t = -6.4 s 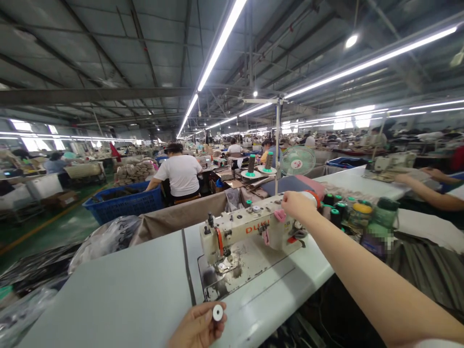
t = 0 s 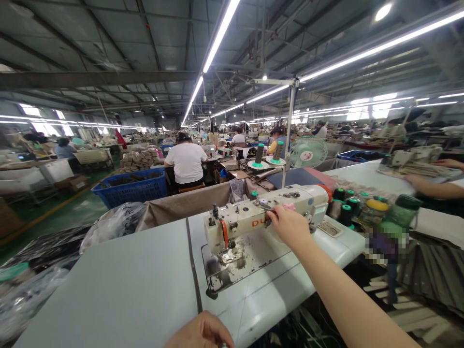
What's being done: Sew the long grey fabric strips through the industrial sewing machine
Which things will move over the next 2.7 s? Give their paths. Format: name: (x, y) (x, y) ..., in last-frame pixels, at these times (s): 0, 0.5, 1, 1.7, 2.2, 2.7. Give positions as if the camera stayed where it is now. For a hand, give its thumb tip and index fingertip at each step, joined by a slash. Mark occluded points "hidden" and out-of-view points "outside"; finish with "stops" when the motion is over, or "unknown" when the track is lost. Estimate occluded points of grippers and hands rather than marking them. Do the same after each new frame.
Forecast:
small round metal bobbin: hidden (223, 346) (201, 283) (199, 282) (209, 276) hidden
metal thread snips: (267, 206) (268, 217) (227, 312) (231, 309) outside outside
left hand: outside (213, 343)/(229, 339) (198, 284)/(203, 275) (197, 283)/(201, 275) (208, 275)/(209, 274) (212, 275)/(214, 277)
right hand: (270, 211)/(274, 215) (268, 218)/(271, 223) (230, 309)/(240, 326) (230, 312)/(241, 321) outside/(193, 346) outside/(197, 324)

